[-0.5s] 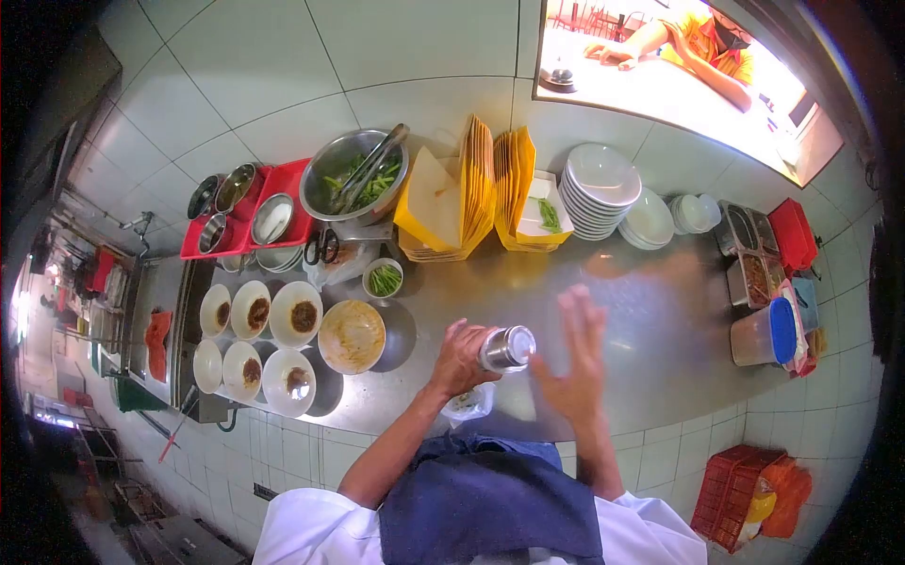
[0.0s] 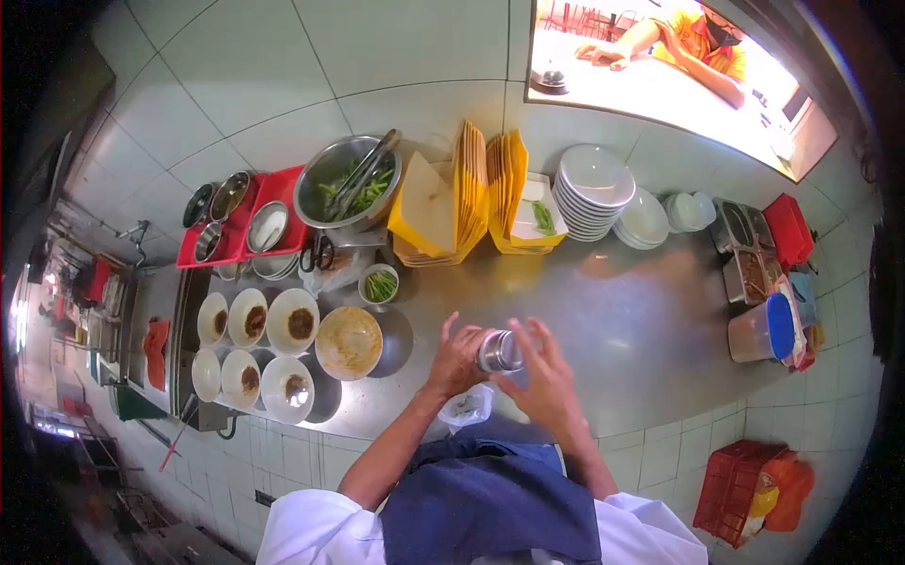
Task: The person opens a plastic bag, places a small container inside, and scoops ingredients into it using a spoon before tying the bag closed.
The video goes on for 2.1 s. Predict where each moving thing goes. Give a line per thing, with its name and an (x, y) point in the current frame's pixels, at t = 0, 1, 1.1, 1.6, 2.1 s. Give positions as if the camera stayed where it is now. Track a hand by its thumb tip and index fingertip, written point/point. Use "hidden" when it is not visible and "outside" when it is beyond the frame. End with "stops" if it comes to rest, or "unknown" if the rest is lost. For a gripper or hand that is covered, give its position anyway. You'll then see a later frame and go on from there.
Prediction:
small stainless steel shaker can: (499, 352) (495, 353) (480, 351) (254, 168) hidden
left hand: (495, 373)/(495, 329) (509, 390)/(459, 317) (488, 384)/(430, 316) (277, 170)/(226, 169) (258, 177)/(224, 158)
right hand: (503, 374)/(516, 329) (528, 373)/(497, 359) (512, 368)/(493, 348) (561, 360)/(558, 336) (560, 367)/(559, 344)

